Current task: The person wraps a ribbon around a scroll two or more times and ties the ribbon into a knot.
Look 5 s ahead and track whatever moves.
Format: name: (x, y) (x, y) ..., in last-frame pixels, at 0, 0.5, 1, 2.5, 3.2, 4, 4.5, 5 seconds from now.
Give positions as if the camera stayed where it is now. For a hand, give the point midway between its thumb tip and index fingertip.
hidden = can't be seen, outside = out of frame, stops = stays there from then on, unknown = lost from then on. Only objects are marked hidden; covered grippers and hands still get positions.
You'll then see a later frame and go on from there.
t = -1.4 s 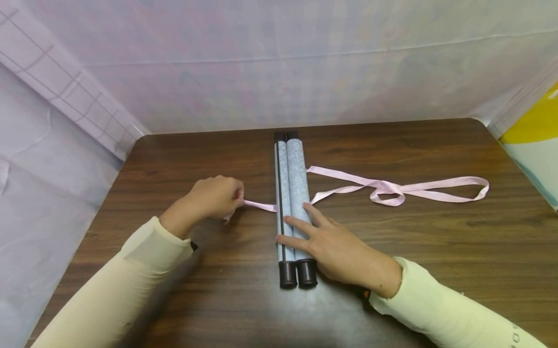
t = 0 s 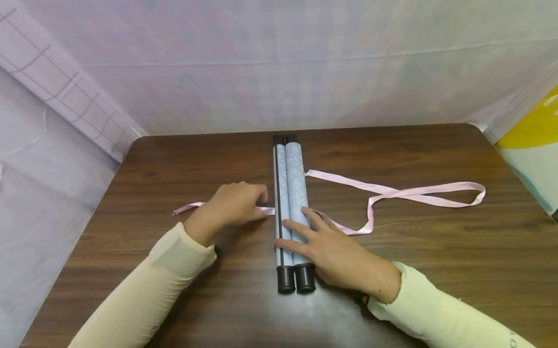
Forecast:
pink satin ribbon: (377, 198) (376, 197) (369, 198) (352, 198) (355, 198) (349, 200) (329, 205) (309, 204)
left hand: (263, 209) (269, 212) (263, 206) (263, 188) (268, 212) (264, 202) (254, 171) (231, 137)

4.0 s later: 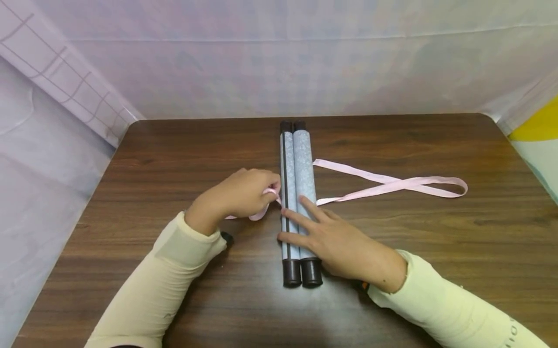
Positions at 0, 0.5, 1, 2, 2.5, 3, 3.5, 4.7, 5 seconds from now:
pink satin ribbon: (362, 193) (343, 199) (323, 198) (320, 197) (321, 197) (321, 197) (273, 204) (273, 201) (319, 200)
left hand: (273, 195) (264, 163) (242, 126) (231, 132) (245, 181) (240, 174) (265, 197) unknown
right hand: (301, 241) (300, 242) (301, 241) (301, 241) (301, 241) (302, 241) (321, 210) (364, 189) (380, 179)

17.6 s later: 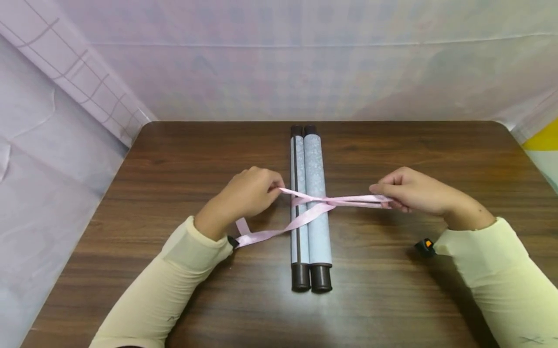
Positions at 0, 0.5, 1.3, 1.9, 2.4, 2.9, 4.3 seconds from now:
pink satin ribbon: (317, 201) (320, 198) (322, 198) (326, 198) (330, 198) stops
right hand: (376, 196) (390, 175) (413, 179) (412, 191) (419, 179) (438, 170) (426, 187)

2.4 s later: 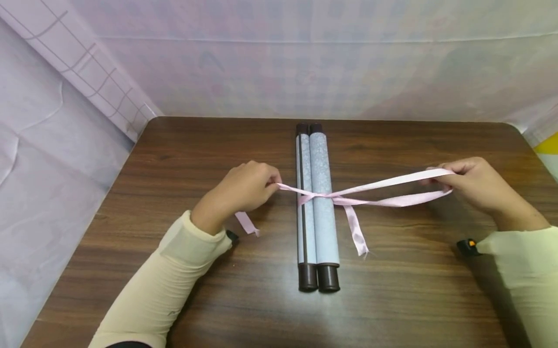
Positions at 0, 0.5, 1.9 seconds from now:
right hand: (427, 180) (447, 172) (433, 188)

